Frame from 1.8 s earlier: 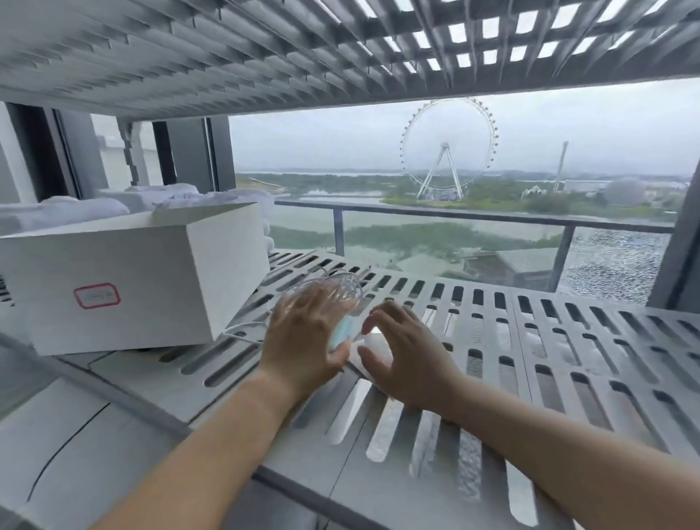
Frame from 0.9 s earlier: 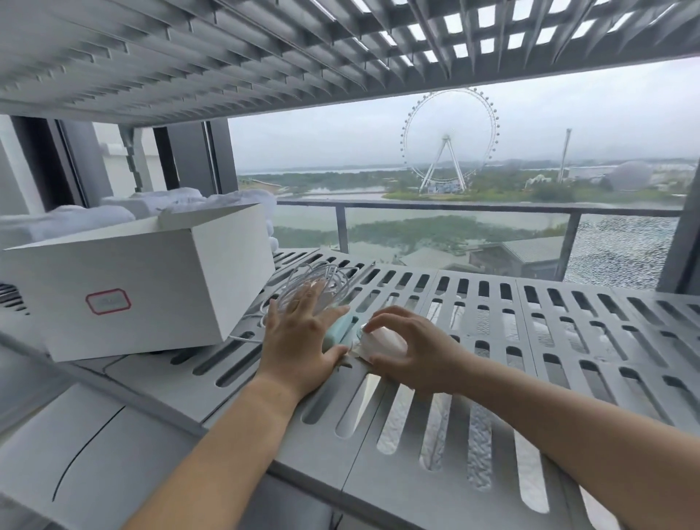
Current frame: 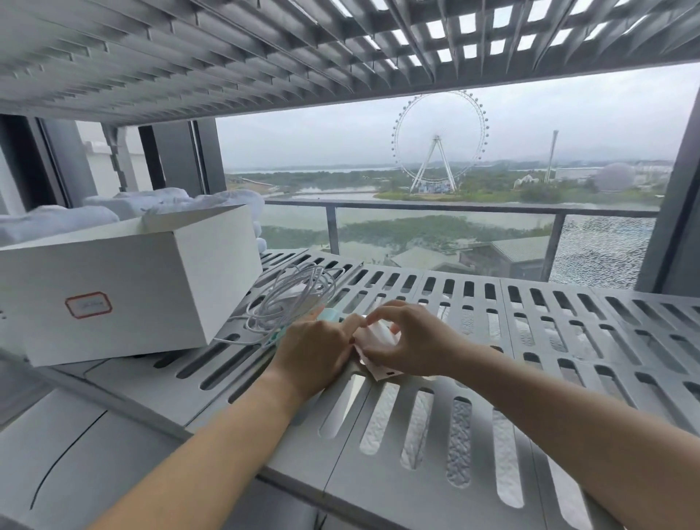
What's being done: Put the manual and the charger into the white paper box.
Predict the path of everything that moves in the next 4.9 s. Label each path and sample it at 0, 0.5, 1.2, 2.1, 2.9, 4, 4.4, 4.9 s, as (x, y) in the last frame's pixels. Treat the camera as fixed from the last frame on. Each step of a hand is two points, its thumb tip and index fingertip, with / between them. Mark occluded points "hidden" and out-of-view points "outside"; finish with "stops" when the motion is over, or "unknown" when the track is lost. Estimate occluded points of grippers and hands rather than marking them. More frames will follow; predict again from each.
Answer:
white paper box with red label: (131, 284) (131, 284) (131, 284) (131, 284) (131, 284) (82, 257) (95, 247) (97, 244)
small white oval device: (377, 334) (374, 328) (377, 325) (243, 185) (145, 199) (75, 285) (95, 295) (95, 284)
small folded paper manual: (380, 366) (375, 369) (372, 347) hidden (116, 218) (87, 297) (76, 329) (63, 304)
left hand: (356, 336)/(365, 315) (388, 373)/(378, 360) (360, 347)/(363, 343) (198, 190)/(204, 183) (100, 205)/(114, 206) outside (63, 358)/(55, 352) (63, 325)/(87, 293)
right hand: (358, 349)/(358, 322) (379, 345)/(377, 330) (386, 339)/(377, 320) (255, 199)/(244, 163) (147, 210)/(138, 189) (83, 293)/(74, 279) (98, 301)/(95, 285) (105, 286)/(108, 278)

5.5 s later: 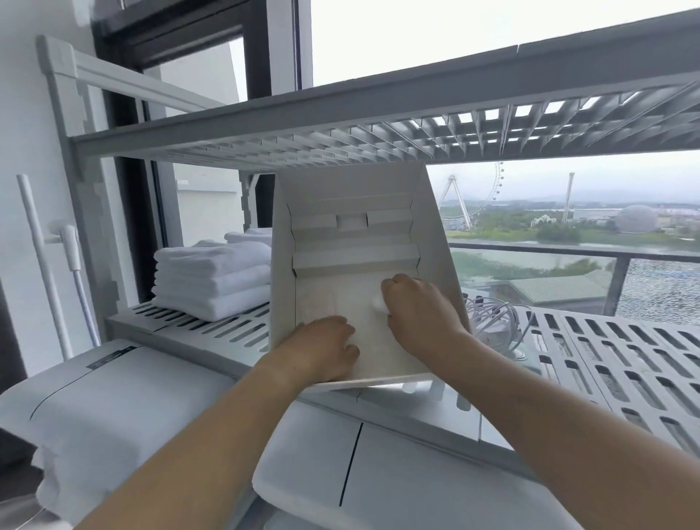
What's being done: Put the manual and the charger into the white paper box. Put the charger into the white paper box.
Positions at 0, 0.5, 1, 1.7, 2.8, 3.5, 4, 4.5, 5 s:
white paper box with red label: (361, 279) (365, 287) (365, 288) (369, 323) stops
small white oval device: (382, 302) (380, 321) (378, 323) hidden hidden hidden hidden hidden hidden
mint green charger: (519, 366) (519, 366) (519, 366) (519, 366) (519, 366) (535, 352) (548, 287) (572, 295) (589, 298)
left hand: (353, 342)/(353, 329) (361, 324)/(365, 315) (352, 346)/(363, 340) (361, 271)/(371, 273) (528, 339)/(515, 314) (501, 335)/(487, 312) (527, 293)/(523, 266) (529, 312)/(531, 279) (551, 323)/(536, 279)
right hand: (406, 308)/(393, 306) (390, 348)/(395, 329) (390, 327)/(381, 320) (392, 261)/(393, 253) (530, 344)/(524, 329) (536, 375)/(536, 340) (552, 302)/(542, 265) (576, 311)/(558, 271) (596, 320)/(574, 276)

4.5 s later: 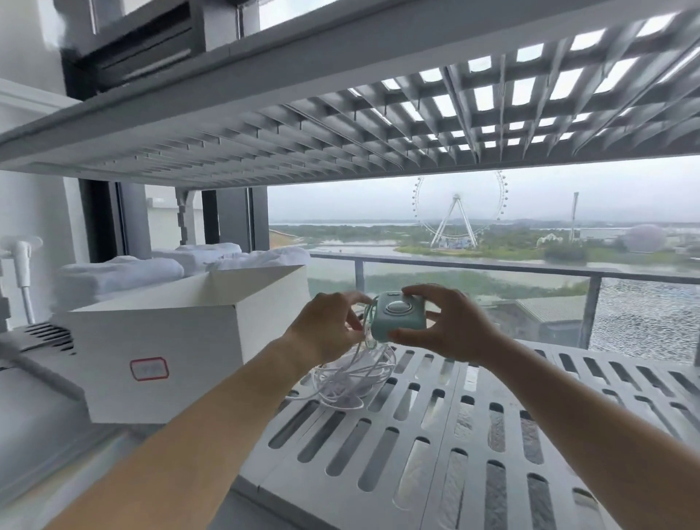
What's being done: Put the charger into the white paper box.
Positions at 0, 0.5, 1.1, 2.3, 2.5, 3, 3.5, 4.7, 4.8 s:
white paper box with red label: (186, 341) (186, 341) (186, 341) (131, 373) (90, 386) (103, 393) (126, 383) (147, 383) (147, 385)
mint green charger: (398, 317) (419, 320) (317, 280) (160, 290) (137, 314) (100, 349) (133, 344) (174, 384) (181, 399)
left hand: (365, 335)/(375, 299) (388, 347)/(382, 299) (296, 289)/(306, 254) (106, 351)/(92, 366) (61, 391)/(33, 399) (43, 359)/(71, 357) (87, 389)/(136, 355) (99, 403)/(145, 369) (99, 402)/(149, 367)
right hand: (387, 335)/(399, 290) (413, 345)/(416, 296) (319, 296)/(317, 258) (164, 302)/(167, 287) (140, 328)/(143, 313) (104, 364)/(114, 347) (143, 355)/(149, 346) (181, 401)/(190, 384) (190, 402)/(197, 399)

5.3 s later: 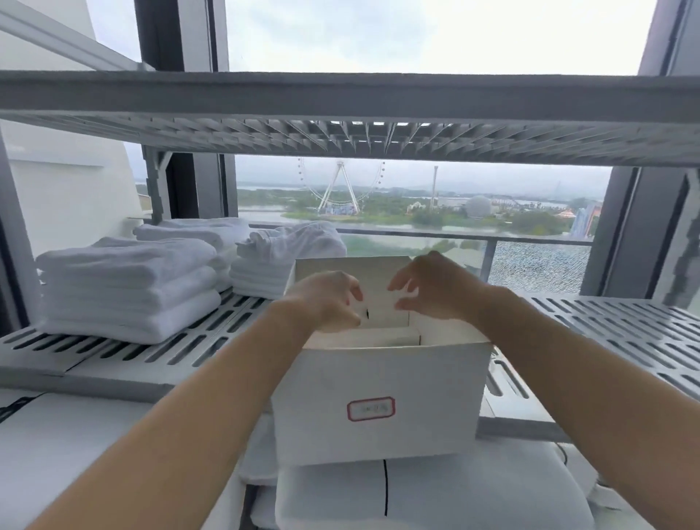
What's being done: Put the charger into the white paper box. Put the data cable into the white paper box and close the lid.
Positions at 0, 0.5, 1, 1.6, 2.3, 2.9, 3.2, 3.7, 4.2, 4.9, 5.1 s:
coiled white data cable: (484, 322) (484, 322) (513, 321) (468, 329) (489, 336) (499, 329) (520, 315) (536, 239) (401, 260) (364, 285) (366, 304)
left hand: (360, 318)/(365, 301) (521, 296)/(516, 276) (522, 323)/(513, 307) (481, 350)/(460, 310) (514, 343)/(483, 320) (529, 354)/(492, 341) (544, 337)/(499, 293) (550, 257)/(514, 194) (415, 275)/(368, 221) (371, 294)/(338, 269) (366, 320)/(343, 286)
right hand: (392, 302)/(386, 287) (499, 287)/(495, 267) (513, 318)/(504, 302) (485, 355)/(454, 308) (499, 360)/(473, 319) (509, 362)/(486, 305) (524, 344)/(508, 289) (522, 275)/(521, 214) (426, 298)/(419, 241) (374, 309)/(361, 263) (378, 319)/(363, 282)

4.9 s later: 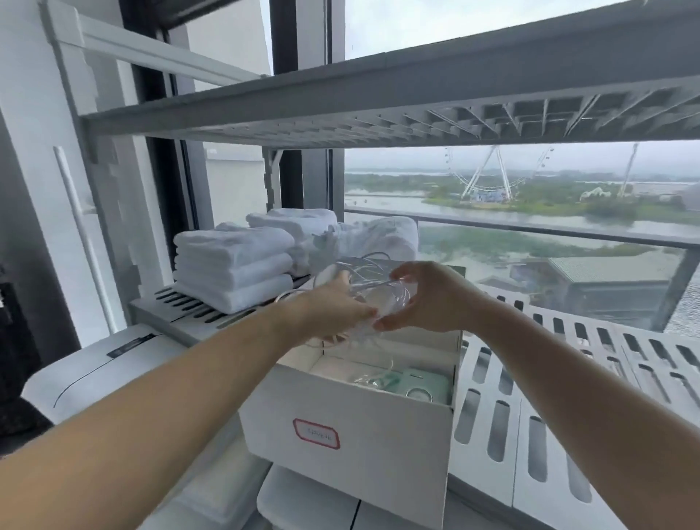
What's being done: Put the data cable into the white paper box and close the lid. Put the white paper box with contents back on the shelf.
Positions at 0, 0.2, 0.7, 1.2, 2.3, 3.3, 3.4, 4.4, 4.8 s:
white paper box with red label: (352, 404) (352, 404) (352, 404) (352, 404) (352, 404) (356, 392) (357, 392) outside hidden
coiled white data cable: (374, 297) (372, 319) (374, 356) (357, 346) (333, 369) stops
left hand: (378, 310)/(360, 275) (366, 337)/(361, 295) (368, 359)/(390, 330) (356, 393)/(385, 336) (335, 325)/(348, 346) (324, 447)/(298, 398) (328, 448)/(300, 404) outside unknown
right hand: (371, 327)/(385, 272) (378, 339)/(382, 294) (388, 344)/(391, 316) (400, 341)/(399, 316) (359, 355)/(366, 346) (331, 453)/(357, 407) (338, 456)/(364, 404) outside unknown

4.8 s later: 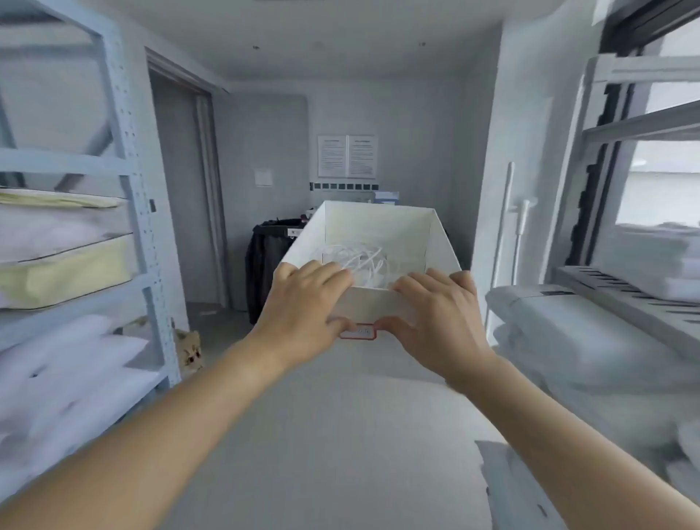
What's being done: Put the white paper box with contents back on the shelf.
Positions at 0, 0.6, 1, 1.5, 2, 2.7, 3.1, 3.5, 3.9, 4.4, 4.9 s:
white paper box with red label: (370, 290) outside outside outside outside hidden hidden hidden hidden hidden hidden
left hand: (344, 329)/(336, 299) outside outside outside outside unknown
right hand: (379, 325)/(403, 304) outside/(27, 293) outside outside outside unknown

